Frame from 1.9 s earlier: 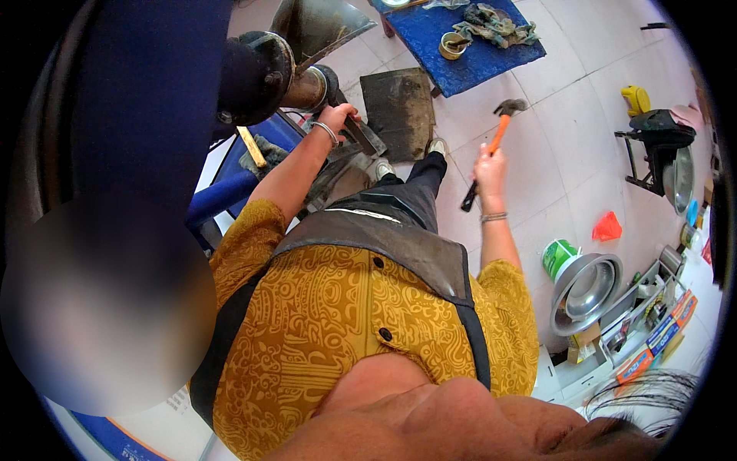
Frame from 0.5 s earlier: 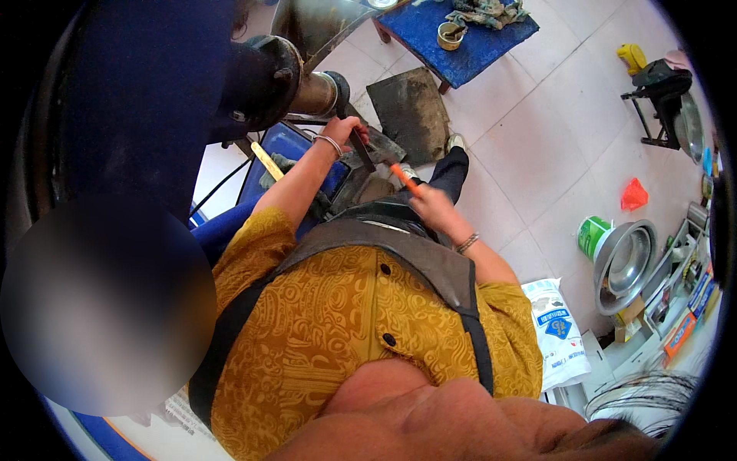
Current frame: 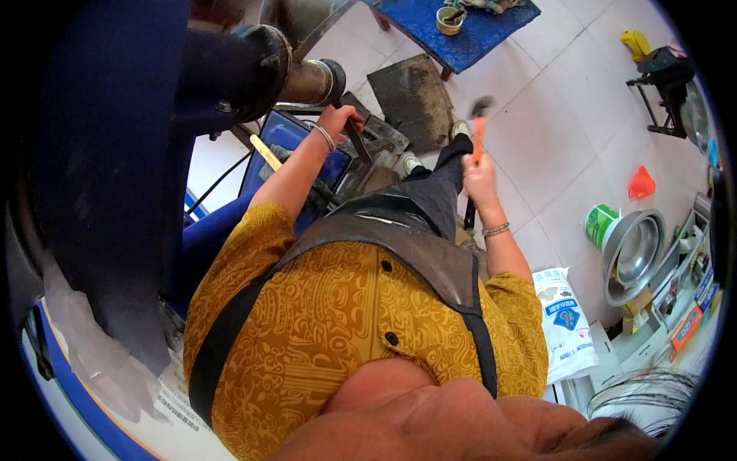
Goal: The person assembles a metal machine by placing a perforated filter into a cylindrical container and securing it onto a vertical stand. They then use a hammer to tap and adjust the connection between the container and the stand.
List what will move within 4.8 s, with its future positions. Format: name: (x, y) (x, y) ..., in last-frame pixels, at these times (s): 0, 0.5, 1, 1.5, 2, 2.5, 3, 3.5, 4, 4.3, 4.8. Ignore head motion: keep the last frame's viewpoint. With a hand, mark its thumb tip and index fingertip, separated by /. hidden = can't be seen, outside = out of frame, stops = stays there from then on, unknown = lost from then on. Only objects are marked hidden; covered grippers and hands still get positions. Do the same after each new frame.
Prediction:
orange-handled claw hammer: (477, 150) (395, 179) (447, 154) (470, 93) (459, 71) (446, 40) outside (336, 5) (323, 7) (357, 13) (374, 26)
dark metal hook wrench: (351, 131) (352, 132) (350, 136) (350, 113) (412, 86) (403, 56) (341, 31) (322, 43) (317, 47) (338, 52) (349, 52)
left hand: (356, 111)/(360, 119) (355, 111)/(360, 117) (355, 116)/(360, 120) (357, 95)/(362, 107) (380, 83)/(398, 76) (383, 55)/(388, 50) (332, 44)/(331, 37) (318, 59)/(316, 53) (316, 61)/(312, 57) (330, 66)/(330, 60) (366, 58)/(354, 47)
right hand: (464, 159)/(465, 166) (400, 193)/(407, 194) (438, 167)/(443, 172) (461, 108)/(465, 112) (456, 88)/(456, 90) (441, 56)/(442, 57) (364, 5)/(370, 8) (336, 15)/(344, 15) (326, 16)/(332, 17) (357, 23)/(363, 24) (373, 39)/(379, 39)

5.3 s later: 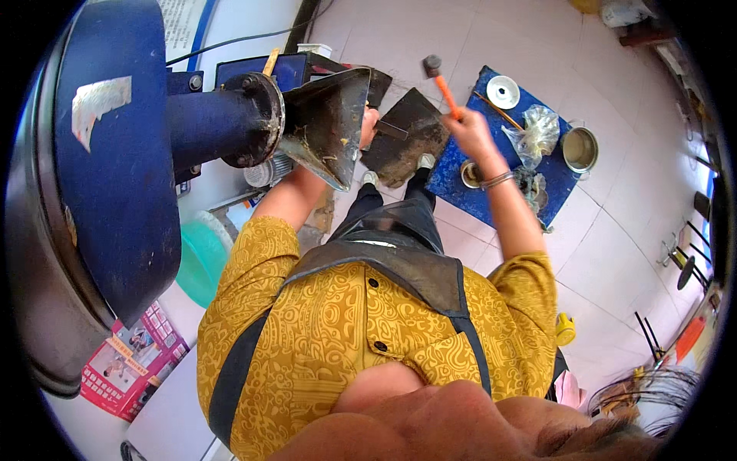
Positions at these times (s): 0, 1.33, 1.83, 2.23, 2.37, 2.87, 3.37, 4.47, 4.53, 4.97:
orange-handled claw hammer: (451, 104) (490, 119) (525, 111) (501, 129) (432, 182) (513, 119) (425, 183) (411, 192) (435, 180) (486, 169)
dark metal hook wrench: (381, 124) (382, 133) (382, 139) (381, 140) (378, 143) (379, 144) (378, 144) (372, 147) stops
left hand: (370, 128)/(366, 123) (367, 132)/(369, 128) (365, 138)/(364, 133) (366, 142)/(368, 136) (366, 142)/(368, 136) (358, 138)/(359, 135) (359, 137)/(359, 134) (358, 145)/(359, 140) (357, 145)/(358, 140) (360, 150)/(362, 142)
right hand: (443, 119)/(448, 121) (487, 137)/(487, 140) (494, 130)/(496, 138) (484, 144)/(486, 152) (452, 179)/(458, 180) (495, 138)/(498, 144) (459, 174)/(461, 177) (442, 186)/(446, 189) (446, 185)/(448, 191) (468, 179)/(467, 185)

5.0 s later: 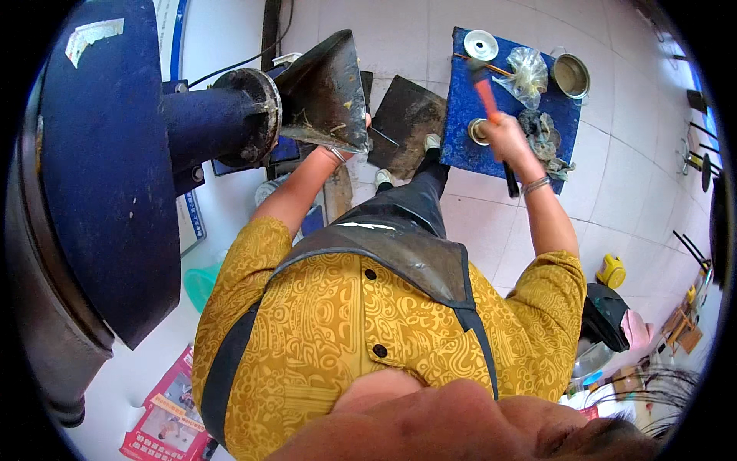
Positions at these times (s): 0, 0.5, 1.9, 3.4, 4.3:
orange-handled claw hammer: (493, 115) (460, 152) (419, 181) (441, 170) (440, 218)
dark metal hook wrench: (378, 131) (379, 133) (367, 138) (323, 166) (389, 187)
left hand: (364, 135)/(364, 125) (367, 134)/(366, 126) (356, 136)/(358, 129) (326, 172)/(329, 172) (410, 203)/(410, 198)
right hand: (479, 130)/(481, 137) (466, 152)/(469, 157) (452, 166)/(457, 169) (442, 184)/(445, 187) (424, 219)/(422, 214)

